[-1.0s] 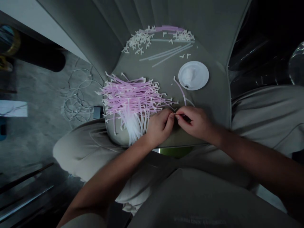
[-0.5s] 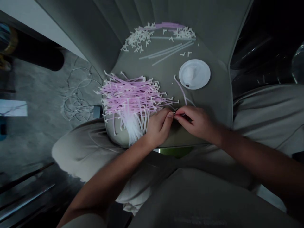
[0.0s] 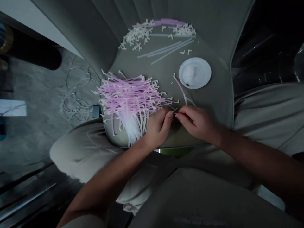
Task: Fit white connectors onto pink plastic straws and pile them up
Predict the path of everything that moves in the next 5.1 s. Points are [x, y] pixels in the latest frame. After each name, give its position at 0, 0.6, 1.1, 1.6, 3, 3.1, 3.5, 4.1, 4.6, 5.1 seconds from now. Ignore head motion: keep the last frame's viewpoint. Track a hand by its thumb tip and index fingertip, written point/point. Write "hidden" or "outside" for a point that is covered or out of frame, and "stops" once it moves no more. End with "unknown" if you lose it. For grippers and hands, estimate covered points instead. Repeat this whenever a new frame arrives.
pink plastic straw with white connector: [184, 92] [184, 92] [181, 94] [182, 94] [181, 95] [181, 95] [181, 95] [180, 98] [179, 102] [181, 108]
left hand: [171, 113]/[171, 122] [172, 115]/[172, 121] [172, 114]/[171, 123] [172, 115]/[172, 122] [174, 116]/[171, 124] [174, 116]/[171, 124] [174, 116]/[171, 124] [175, 119]/[174, 124] [179, 123]/[175, 128] [180, 125]/[174, 132]
right hand: [177, 116]/[180, 120] [177, 116]/[176, 117] [175, 118]/[174, 119] [177, 117]/[176, 120] [177, 117]/[178, 122] [178, 117]/[178, 122] [178, 117]/[179, 123] [177, 119]/[178, 124] [181, 122]/[181, 126] [183, 124]/[182, 128]

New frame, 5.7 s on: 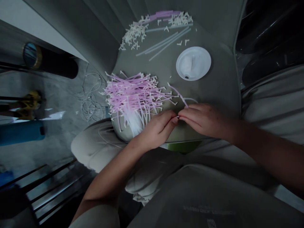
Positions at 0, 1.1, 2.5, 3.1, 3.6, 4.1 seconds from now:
pink plastic straw with white connector: [182, 98] [181, 96] [182, 96] [179, 99] [181, 103] [179, 105]
left hand: [177, 120]/[177, 123] [176, 116]/[176, 123] [177, 115]/[174, 123] [176, 120]/[174, 128] stops

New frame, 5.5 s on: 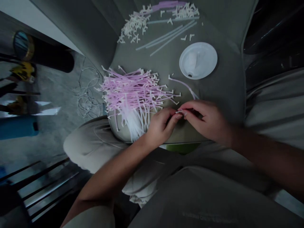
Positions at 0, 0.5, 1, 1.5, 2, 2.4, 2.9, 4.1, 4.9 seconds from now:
pink plastic straw with white connector: [189, 88] [187, 89] [187, 90] [188, 90] [194, 86] [183, 97] [176, 100] [179, 103] [179, 104]
left hand: [181, 116]/[179, 120] [177, 112]/[177, 121] [170, 106]/[172, 118] [170, 107]/[172, 119] [169, 106]/[171, 119] [169, 106]/[172, 118] [163, 103]/[169, 117] [170, 108]/[170, 120] [169, 108]/[170, 121]
right hand: [183, 112]/[178, 113] [180, 112]/[176, 112] [178, 111]/[173, 112] [178, 110]/[174, 111] [187, 105]/[176, 99] [182, 109]/[180, 116] [178, 109]/[170, 111] [177, 114]/[180, 121] [177, 114]/[180, 120]

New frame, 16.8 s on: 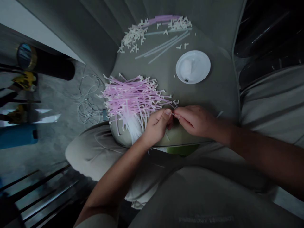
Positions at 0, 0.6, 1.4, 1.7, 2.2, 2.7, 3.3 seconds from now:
left hand: [169, 110]/[168, 125] [172, 111]/[169, 126] [171, 112]/[170, 126] [177, 112]/[172, 127] [159, 113]/[160, 116] [49, 179]/[69, 155] [92, 157]/[77, 148]
right hand: [177, 117]/[177, 121] [177, 118]/[178, 122] [177, 118]/[178, 122] [179, 117]/[181, 121] [179, 102]/[177, 102] [183, 101]/[186, 97] [259, 56]/[245, 70]

